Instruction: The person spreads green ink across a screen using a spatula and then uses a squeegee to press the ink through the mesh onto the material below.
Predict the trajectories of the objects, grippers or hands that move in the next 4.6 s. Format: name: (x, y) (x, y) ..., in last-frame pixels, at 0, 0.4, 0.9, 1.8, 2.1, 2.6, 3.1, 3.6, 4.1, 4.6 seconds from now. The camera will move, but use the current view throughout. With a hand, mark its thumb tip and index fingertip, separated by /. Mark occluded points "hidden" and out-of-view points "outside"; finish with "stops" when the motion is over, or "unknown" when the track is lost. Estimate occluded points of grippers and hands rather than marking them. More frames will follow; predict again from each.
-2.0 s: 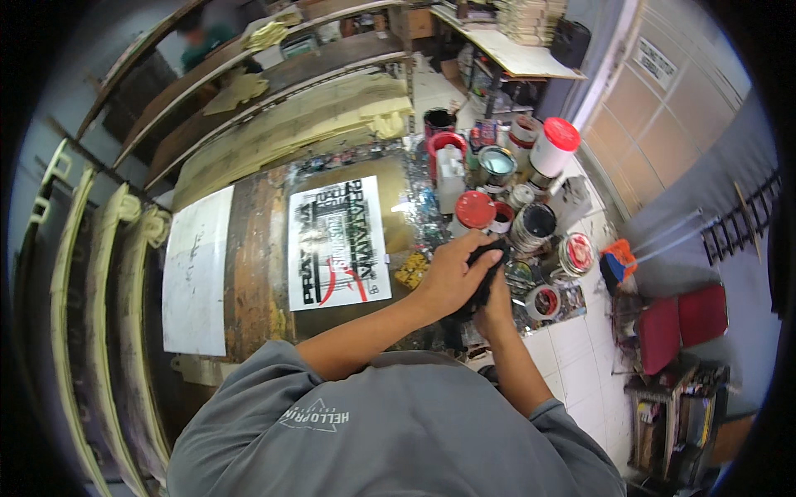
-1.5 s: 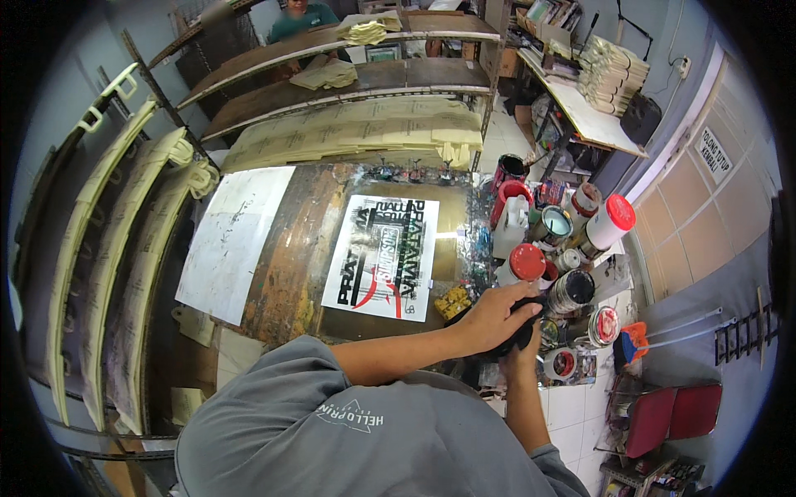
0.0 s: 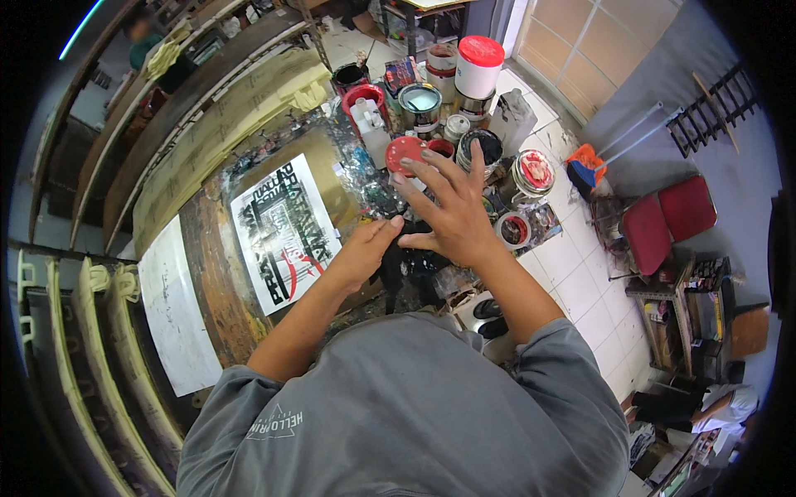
black cloth rag: (394, 257) (386, 223) (386, 231) (405, 238) (408, 252) (384, 238) (430, 245) (411, 260) (444, 269) (432, 309)
left hand: (396, 218)/(407, 232) (366, 196)/(387, 205) (367, 201)/(376, 208) (402, 210)/(400, 207) (399, 220)/(413, 229) (378, 209)/(393, 207) (428, 223)/(433, 207) (421, 232)/(427, 242) (465, 252)/(469, 239) (455, 303)/(443, 317)
right hand: (408, 240)/(396, 178) (407, 254)/(394, 198) (403, 271)/(390, 213) (404, 287)/(401, 217) (425, 291)/(400, 240) (385, 290)/(390, 225) (492, 238)/(425, 227) (446, 269)/(419, 249) (423, 321)/(458, 276) (451, 362)/(442, 324)

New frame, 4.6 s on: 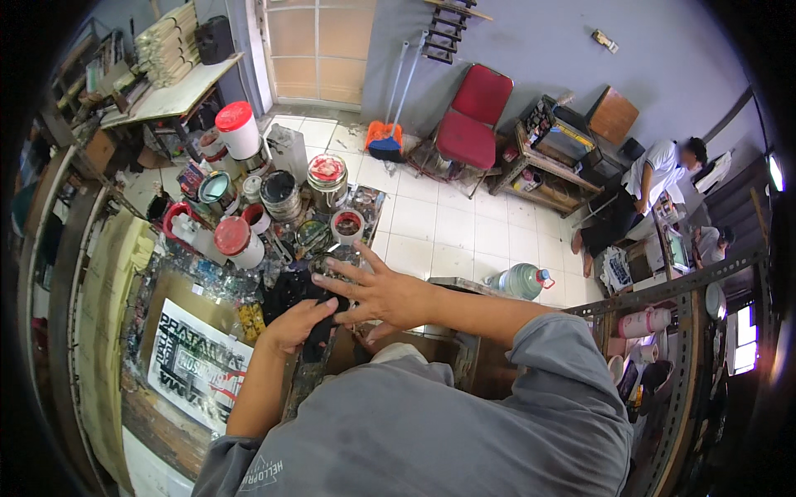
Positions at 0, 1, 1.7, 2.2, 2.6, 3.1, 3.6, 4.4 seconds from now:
black cloth rag: (323, 321) (252, 292) (249, 295) (231, 291) (225, 299) (219, 293) (238, 300) (206, 273)
left hand: (332, 302)/(337, 320) (233, 273)/(257, 265) (234, 271)/(253, 268) (213, 264)/(230, 266) (202, 275)/(226, 271) (179, 275)/(218, 260) (231, 280)/(247, 283) (201, 264)/(207, 259)
right hand: (373, 343)/(336, 322) (285, 333)/(253, 284) (292, 302)/(255, 283) (277, 339)/(252, 316) (287, 329)/(258, 306) (293, 339)/(269, 317) (296, 353)/(273, 335) (266, 203)/(211, 216)

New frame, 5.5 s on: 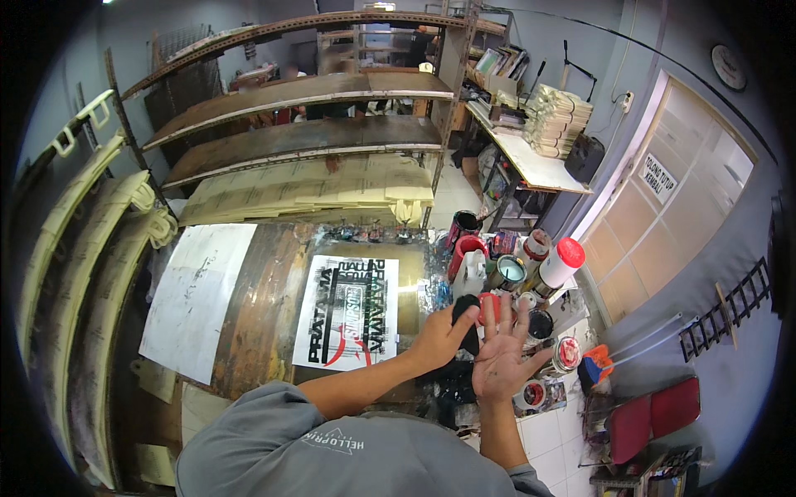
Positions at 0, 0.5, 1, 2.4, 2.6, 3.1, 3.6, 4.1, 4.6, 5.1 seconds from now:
black cloth rag: (466, 321) (459, 327) (453, 328) (446, 340) (437, 351) (445, 354) (442, 352) (466, 354) (480, 371) (476, 389)
left hand: (469, 309)/(470, 321) (471, 321)/(468, 338) (453, 311)/(461, 337) (464, 323)/(455, 341) (452, 322)/(452, 351) (455, 335)/(457, 359) (455, 338)/(450, 348) (478, 345)/(469, 343) (486, 365)/(478, 357) (485, 382)/(482, 377)
right hand: (553, 349)/(513, 298) (562, 347)/(516, 295) (535, 355)/(509, 303) (416, 409)/(455, 339) (429, 416)/(450, 347) (437, 420)/(455, 353) (526, 376)/(481, 357) (521, 365)/(475, 348) (546, 354)/(507, 329) (529, 354)/(492, 332)

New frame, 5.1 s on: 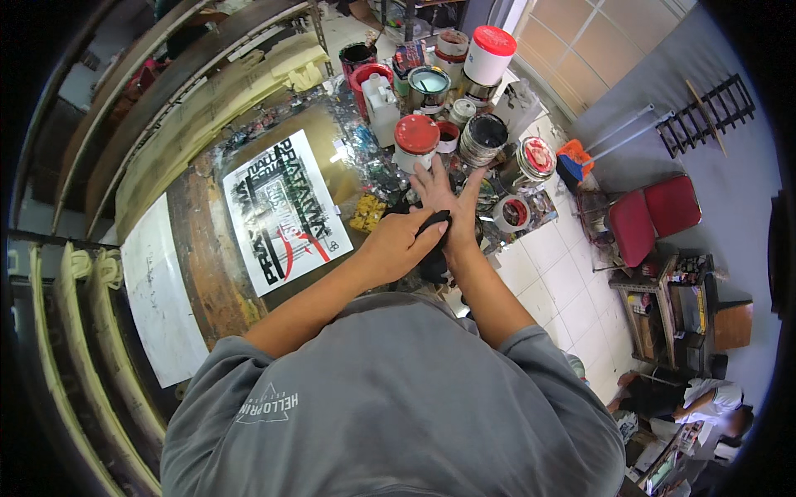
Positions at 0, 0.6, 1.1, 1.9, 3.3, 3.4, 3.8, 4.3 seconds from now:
black cloth rag: (434, 241) (426, 242) (390, 220) (416, 241) (395, 233) (390, 230) (402, 219) (399, 231)
left hand: (440, 228)/(437, 222) (431, 217)/(425, 214) (383, 203)/(379, 199) (404, 231)/(397, 252) (305, 216)/(371, 221) (314, 215)/(367, 219) (422, 232)/(390, 202) (414, 266)/(390, 204)
right hand: (484, 173)/(430, 159) (498, 172)/(433, 157) (427, 221)/(404, 223) (420, 256)/(422, 255) (390, 241)/(391, 227) (391, 231)/(394, 222) (411, 227)/(402, 217) (419, 251)/(413, 243)

